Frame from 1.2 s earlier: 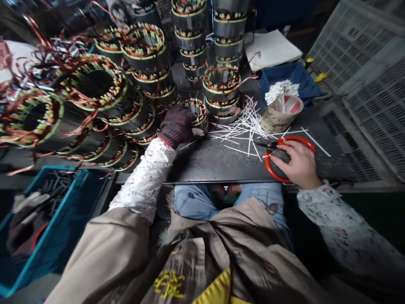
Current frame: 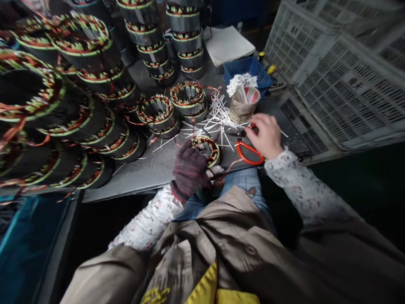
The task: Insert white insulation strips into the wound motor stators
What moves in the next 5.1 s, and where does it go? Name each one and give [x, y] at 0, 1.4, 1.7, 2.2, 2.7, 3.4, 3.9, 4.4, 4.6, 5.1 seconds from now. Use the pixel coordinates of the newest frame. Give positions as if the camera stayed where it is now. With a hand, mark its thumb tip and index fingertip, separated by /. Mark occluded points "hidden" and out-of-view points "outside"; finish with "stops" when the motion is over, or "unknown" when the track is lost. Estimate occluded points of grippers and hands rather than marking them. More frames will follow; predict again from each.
copper-wound motor stator: [204, 154] [199, 154] [199, 156] [200, 155] [200, 154] [207, 152] [210, 151] [209, 152] [210, 150] [212, 150]
thin white plastic strip: hidden [223, 176] [215, 166] [216, 165] [222, 166] [219, 142] [237, 141] [236, 135] [236, 133] [236, 128]
left hand: [221, 168]/[210, 160] [215, 170]/[210, 152] [212, 167]/[206, 144] [212, 166]/[215, 162] [212, 167]/[213, 158] [208, 173]/[213, 160] [208, 166]/[211, 164] [217, 170]/[214, 166] [219, 167]/[215, 162] [222, 167]/[219, 160]
right hand: [244, 128]/[243, 124] [235, 190]/[232, 196] [219, 168]/[220, 175] [217, 164]/[220, 172] [229, 172]/[230, 180] [214, 167]/[215, 164] [228, 162]/[230, 160] [249, 101]/[254, 104] [251, 100]/[256, 104] [248, 99]/[252, 101]

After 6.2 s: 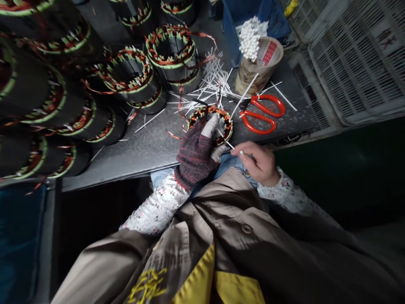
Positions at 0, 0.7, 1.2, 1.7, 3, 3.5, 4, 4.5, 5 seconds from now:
copper-wound motor stator: [211, 127] [210, 128] [211, 127] [200, 126] [199, 124] [198, 128] stops
thin white plastic strip: [228, 144] [225, 147] [235, 150] [243, 108] [241, 104] [234, 86] [233, 87] [234, 88] [236, 87]
thin white plastic strip: hidden hidden hidden hidden [277, 53] [223, 155] [214, 143] [214, 144] [225, 143]
left hand: [227, 147]/[223, 117] [224, 147]/[230, 139] [223, 147]/[219, 145] [218, 143]/[216, 134] [208, 146]/[205, 141] [212, 148]/[207, 138] [206, 146]/[203, 120] [208, 145]/[213, 139] [208, 143]/[211, 137]
right hand: [240, 157]/[237, 162] [225, 146]/[233, 155] [256, 157]/[251, 172] [221, 111]/[217, 117] [273, 50]/[278, 56] [240, 174]/[235, 178] [217, 143]/[216, 150] [216, 143]/[218, 151] [230, 149]/[228, 162]

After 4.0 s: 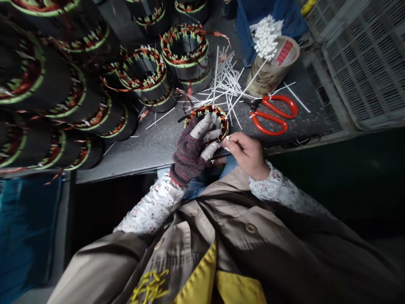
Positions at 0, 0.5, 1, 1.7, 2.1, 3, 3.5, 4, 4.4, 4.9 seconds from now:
copper-wound motor stator: [208, 127] [206, 126] [207, 126] [215, 129] [213, 130] [212, 134] [209, 133] [89, 6] [115, 34] [120, 47]
copper-wound motor stator: [185, 50] [185, 50] [185, 50] [185, 50] [185, 50] [185, 50] [185, 50] [185, 50] [185, 50] [190, 60]
red-handled scissors: [266, 110] [266, 110] [266, 110] [266, 110] [268, 117] [263, 150] [257, 144] [267, 116] [268, 112] [274, 115]
thin white plastic strip: [224, 142] [224, 143] [237, 143] [248, 137] [257, 110] hidden hidden hidden hidden hidden
left hand: [217, 144]/[215, 119] [218, 144]/[224, 138] [219, 142]/[221, 136] [221, 145]/[221, 121] [231, 156]/[218, 142] [224, 161]/[217, 149] [226, 159]/[214, 149] [149, 56]/[124, 57] [172, 75]/[153, 34] [211, 81]/[199, 68]
right hand: [228, 143]/[226, 149] [226, 142]/[228, 150] [243, 148]/[239, 161] [244, 121]/[247, 133] [266, 117]/[260, 102] [255, 146]/[248, 136] [250, 141]/[246, 129] [256, 124]/[257, 110] [257, 123]/[256, 114] [258, 122]/[257, 115]

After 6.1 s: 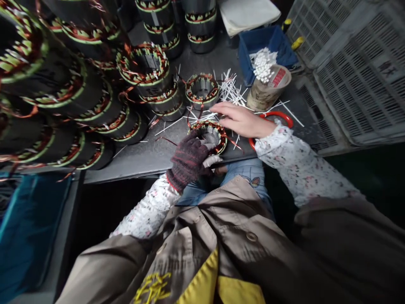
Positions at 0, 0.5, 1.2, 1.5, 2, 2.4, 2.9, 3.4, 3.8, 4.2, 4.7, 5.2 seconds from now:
copper-wound motor stator: [145, 68] [145, 68] [145, 68] [145, 68] [145, 68] [144, 70] [147, 74] [152, 75] [150, 71] stops
thin white plastic strip: hidden hidden hidden hidden hidden hidden hidden hidden hidden [266, 75] [243, 130] [227, 157]
left hand: [220, 157]/[216, 146] [221, 158]/[216, 148] [220, 158]/[216, 147] [221, 158]/[216, 149] [223, 158]/[216, 148] [222, 159]/[217, 149] [221, 158]/[217, 147] [222, 160]/[217, 148] [224, 155]/[214, 146] [222, 149]/[218, 146] [224, 152]/[216, 128] [222, 153]/[216, 126]
right hand: [218, 119]/[207, 117] [215, 127]/[225, 123] [218, 132]/[231, 129] [221, 118]/[217, 110] [197, 131]/[204, 117] [146, 92]/[141, 78] [150, 96]/[150, 82] [157, 99]/[160, 89] [301, 47]/[289, 61] [266, 83]/[265, 84] [249, 155]/[242, 157] [235, 162]/[231, 168]

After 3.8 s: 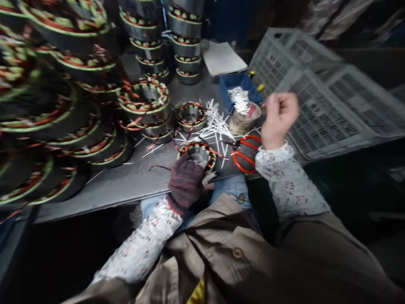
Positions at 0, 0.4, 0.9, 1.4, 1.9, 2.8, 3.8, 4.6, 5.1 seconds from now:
copper-wound motor stator: [197, 160] [201, 160] [202, 158] [203, 158] [203, 158] [202, 158] [201, 158] [211, 158] [214, 157]
thin white plastic strip: hidden [246, 109] [235, 154] [222, 178] [225, 181] [217, 171] [223, 173] [228, 147] hidden
left hand: [217, 175]/[207, 167] [216, 171]/[212, 168] [217, 173]/[210, 152] [216, 174]/[211, 151] [216, 173]/[210, 150] [212, 169]/[215, 167] [214, 175]/[209, 151] [212, 176]/[210, 167] [208, 180]/[215, 172]
right hand: [272, 97]/[264, 105] [246, 115]/[246, 115] [242, 177]/[236, 178] [229, 183]/[226, 189] [238, 193]/[239, 201] [221, 170]/[221, 178] [237, 181]/[232, 192] [212, 174]/[217, 172] [248, 117]/[251, 116]

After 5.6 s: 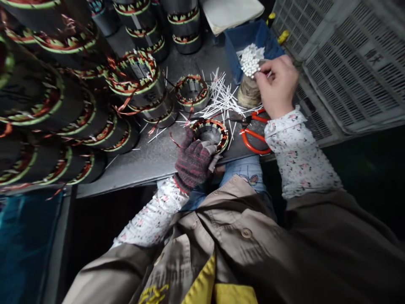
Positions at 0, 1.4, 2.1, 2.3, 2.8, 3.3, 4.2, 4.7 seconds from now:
thin white plastic strip: [256, 74] [223, 154] [225, 159] [238, 147] [250, 124] [249, 125] [199, 97] [199, 99]
thin white plastic strip: hidden hidden hidden hidden hidden [262, 67] [228, 157] [220, 149]
left hand: [218, 155]/[218, 150] [218, 149]/[221, 146] [218, 154]/[217, 151] [224, 156]/[223, 153] [211, 157]/[211, 148] [220, 161]/[217, 155] [221, 154]/[215, 131] [219, 154]/[211, 130]
right hand: [256, 74]/[259, 76] [224, 153]/[226, 161] [245, 169]/[239, 179] [249, 141]/[250, 156] [227, 157]/[225, 153] [256, 64]/[263, 71] [237, 160]/[243, 172] [223, 148]/[226, 158]

